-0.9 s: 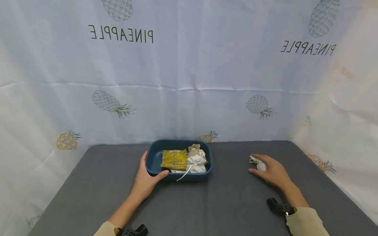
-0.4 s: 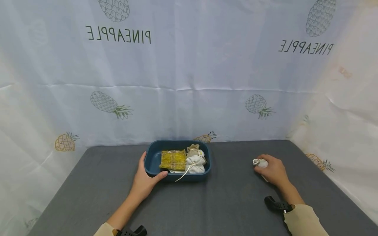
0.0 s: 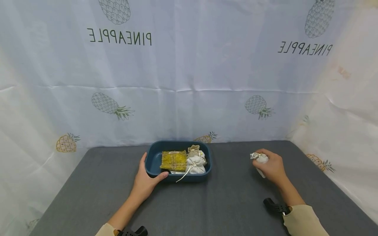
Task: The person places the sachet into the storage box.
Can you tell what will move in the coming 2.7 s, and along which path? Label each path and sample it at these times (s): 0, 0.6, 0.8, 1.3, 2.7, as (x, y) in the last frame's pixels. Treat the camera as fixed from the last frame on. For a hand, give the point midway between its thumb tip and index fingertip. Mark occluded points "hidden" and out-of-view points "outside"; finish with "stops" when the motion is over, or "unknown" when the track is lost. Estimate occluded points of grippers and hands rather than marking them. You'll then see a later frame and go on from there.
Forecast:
small white drawstring sachet: (261, 158) (227, 147) (211, 148) (177, 160) (168, 163)
right hand: (256, 159) (220, 147) (203, 148) (169, 161) (163, 164)

